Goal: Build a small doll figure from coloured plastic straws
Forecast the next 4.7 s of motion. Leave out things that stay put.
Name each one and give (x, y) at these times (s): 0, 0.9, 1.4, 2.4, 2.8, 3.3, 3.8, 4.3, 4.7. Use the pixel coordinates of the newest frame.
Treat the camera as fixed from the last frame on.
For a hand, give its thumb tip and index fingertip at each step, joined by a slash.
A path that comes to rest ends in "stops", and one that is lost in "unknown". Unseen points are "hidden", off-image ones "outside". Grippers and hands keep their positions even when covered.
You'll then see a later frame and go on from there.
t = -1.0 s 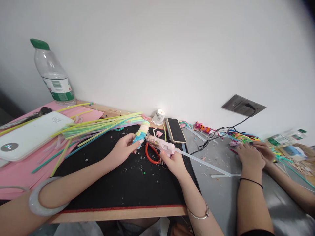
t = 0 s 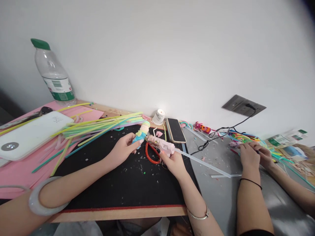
pink hot glue gun: (163, 145) (162, 145) (163, 144) (162, 145) (162, 145) (165, 143) (190, 138) (196, 149) (196, 152)
left hand: (143, 140)/(137, 145) (143, 141)/(137, 145) (143, 141)/(138, 146) (142, 140)/(137, 145) (142, 140)/(137, 145) (141, 139)/(137, 143) (138, 136)/(136, 141) (139, 136)/(137, 142) (143, 142)/(141, 147)
right hand: (161, 152)/(156, 146) (160, 151)/(156, 146) (161, 151)/(157, 146) (160, 152)/(155, 147) (160, 152)/(155, 147) (162, 150)/(159, 145) (186, 145)/(185, 139) (199, 155)/(201, 149) (164, 144)/(162, 144)

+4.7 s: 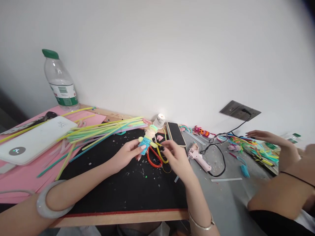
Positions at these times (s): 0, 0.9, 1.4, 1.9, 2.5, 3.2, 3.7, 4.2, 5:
pink hot glue gun: (197, 157) (197, 157) (197, 157) (195, 152) (200, 139) (176, 138) (166, 144) stops
small yellow doll arm piece: (154, 145) (153, 145) (152, 146) (152, 143) hidden hidden hidden hidden (143, 142)
left hand: (146, 146)/(144, 151) (147, 149)/(151, 152) (144, 144)/(145, 150) (144, 142)/(145, 146) (141, 138)/(140, 146) (144, 143)/(145, 146) (143, 142)/(145, 144) (145, 143)/(142, 145) (144, 144)/(139, 145)
right hand: (166, 148)/(163, 148) (157, 148)/(155, 156) (166, 145)/(162, 147) (195, 160)/(200, 153) (193, 145)/(193, 144) (171, 142)/(168, 143) (161, 150)/(159, 144) unknown

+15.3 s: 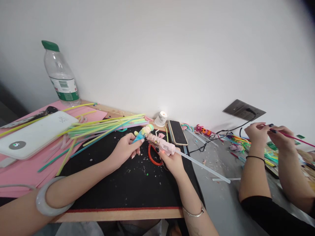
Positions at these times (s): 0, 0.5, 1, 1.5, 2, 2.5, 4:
small blue, yellow and green doll figure: (143, 134) (143, 134) (143, 135) (142, 136) (139, 132) (139, 130) (138, 127)
pink hot glue gun: (162, 144) (162, 144) (161, 144) (161, 144) (174, 140) (197, 149) (199, 156)
small yellow doll arm piece: (143, 132) (143, 132) (143, 132) (142, 132) hidden hidden (146, 150)
left hand: (144, 140)/(136, 143) (144, 141)/(136, 145) (144, 142)/(136, 144) (143, 144)/(135, 145) (141, 138)/(134, 140) (143, 137)/(139, 135) (139, 131)/(139, 132)
right hand: (159, 150)/(157, 150) (158, 151)/(155, 147) (158, 151)/(155, 147) (158, 151)/(154, 146) (168, 146)/(167, 143) (199, 156)/(200, 150) (158, 141)/(155, 136)

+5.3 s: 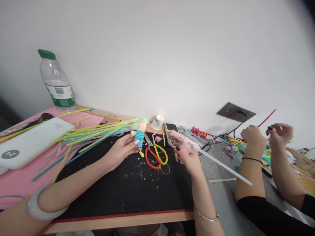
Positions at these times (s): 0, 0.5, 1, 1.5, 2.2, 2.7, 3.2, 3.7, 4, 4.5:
pink hot glue gun: (186, 142) (164, 145) stops
right hand: (176, 147)/(174, 144) (158, 150)/(155, 145) (157, 151)/(155, 145) (158, 153)/(154, 147) (158, 153)/(154, 145) (158, 152)/(155, 144) (157, 153)/(154, 147) (159, 152)/(156, 143) stops

